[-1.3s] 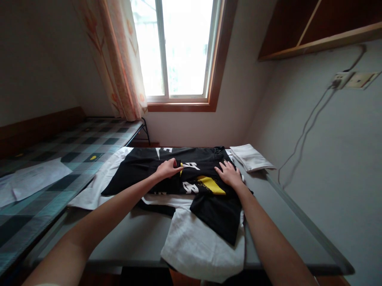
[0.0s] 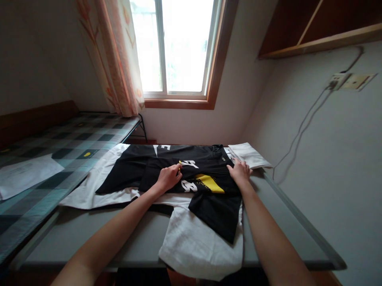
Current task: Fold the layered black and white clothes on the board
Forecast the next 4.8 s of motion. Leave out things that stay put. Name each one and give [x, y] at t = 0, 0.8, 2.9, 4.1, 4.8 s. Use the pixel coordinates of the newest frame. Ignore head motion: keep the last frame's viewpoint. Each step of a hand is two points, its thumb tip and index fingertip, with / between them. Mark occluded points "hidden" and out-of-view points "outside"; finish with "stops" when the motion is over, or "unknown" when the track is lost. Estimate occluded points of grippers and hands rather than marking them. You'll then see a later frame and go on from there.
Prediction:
left hand: [180, 172]/[182, 169] [180, 173]/[183, 170] [187, 181]/[194, 176] [190, 182]/[188, 177] [187, 188]/[191, 185]
right hand: [229, 165]/[233, 159] [231, 165]/[232, 164] [229, 164]/[232, 161] [194, 160]/[194, 157] [195, 160]/[193, 159]

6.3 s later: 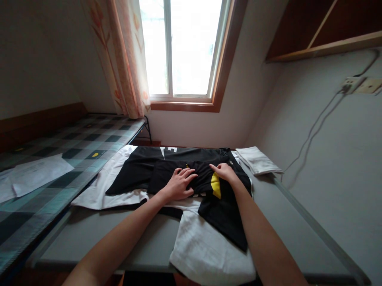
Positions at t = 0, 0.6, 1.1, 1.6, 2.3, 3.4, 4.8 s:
black T-shirt with yellow and white print: [195, 179] [194, 176] [194, 175] [211, 176] [196, 172] [187, 179] [192, 175]
left hand: [193, 189]/[199, 177] [209, 195]/[209, 193] [213, 198]/[212, 192] [202, 190]/[206, 178] [181, 153]/[190, 158] [183, 176]/[183, 164] [181, 175]/[186, 164]
right hand: [210, 166]/[215, 173] [209, 166]/[213, 173] [213, 171]/[214, 166] [228, 168]/[233, 172] [198, 159]/[197, 154] [189, 182]/[188, 168] [177, 194]/[181, 197]

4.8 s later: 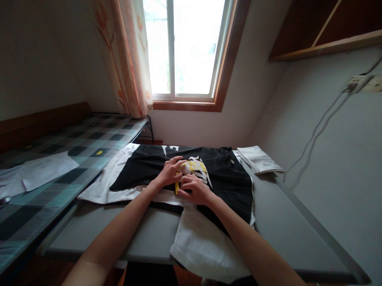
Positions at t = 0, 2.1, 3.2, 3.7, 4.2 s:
black T-shirt with yellow and white print: [193, 172] [211, 166] [237, 155] [250, 156] [261, 156]
left hand: [182, 173]/[187, 162] [188, 180]/[191, 166] stops
right hand: [178, 190]/[182, 193] [217, 168]/[225, 158] [243, 150]/[237, 146] unknown

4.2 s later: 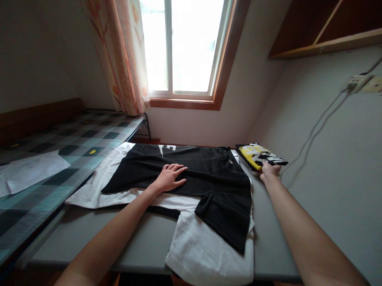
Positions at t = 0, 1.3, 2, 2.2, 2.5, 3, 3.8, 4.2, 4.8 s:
black T-shirt with white logo: [187, 172] [187, 172] [187, 172] [187, 172] [187, 172] [187, 172] [183, 170] [183, 169] [182, 164]
white T-shirt: [192, 227] [192, 227] [192, 227] [192, 227] [192, 227] [192, 227] [193, 224] [192, 224] [192, 208]
plain black T-shirt: [165, 211] [165, 211] [165, 211] [165, 211] [165, 211] [165, 211] [165, 211] [165, 210] [167, 195]
left hand: [185, 180]/[187, 169] [185, 179]/[188, 168] [185, 179]/[188, 169] [185, 179]/[188, 168] [185, 179]/[187, 168] [185, 179]/[188, 169] [153, 179]/[148, 168] [154, 176]/[150, 166] [157, 166]/[153, 158]
right hand: [263, 159]/[276, 154] [239, 160]/[239, 158] [208, 170]/[208, 163] [209, 172]/[209, 165] [208, 176]/[211, 165] unknown

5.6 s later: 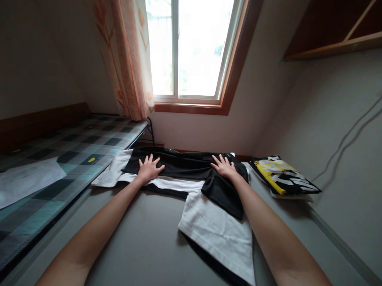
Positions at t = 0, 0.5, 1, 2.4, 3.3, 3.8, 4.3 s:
black T-shirt with white logo: [188, 166] [189, 166] [188, 166] [189, 185] [189, 187] stops
white T-shirt: [199, 207] [198, 206] [199, 206] [200, 241] [201, 253] [203, 272] [209, 278]
plain black T-shirt: [173, 193] [173, 192] [171, 191] outside outside outside outside
left hand: [164, 166]/[160, 157] [163, 171]/[162, 164] [131, 186]/[144, 169] [116, 199]/[127, 195] [106, 198]/[122, 197] [107, 215]/[112, 211] unknown

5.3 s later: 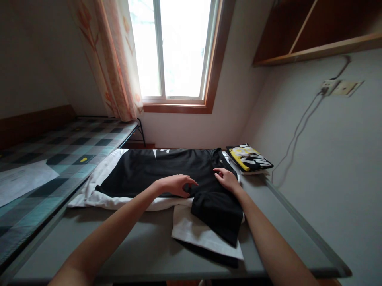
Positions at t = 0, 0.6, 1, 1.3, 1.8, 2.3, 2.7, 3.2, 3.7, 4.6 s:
left hand: [186, 196]/[198, 187] [198, 205]/[208, 199] [202, 206]/[206, 203] [197, 181]/[196, 182] [194, 189]/[203, 188] [192, 180]/[193, 177] [190, 182]/[193, 173] [189, 183]/[193, 182] [193, 185]/[192, 182] [200, 195]/[198, 193]
right hand: [216, 174]/[213, 171] [215, 176]/[213, 172] [215, 176]/[212, 173] [220, 170]/[216, 168] [224, 195]/[210, 179] [215, 185]/[211, 183] [218, 174]/[218, 178] [218, 174]/[214, 173] [219, 176]/[216, 171] [219, 174]/[220, 168]

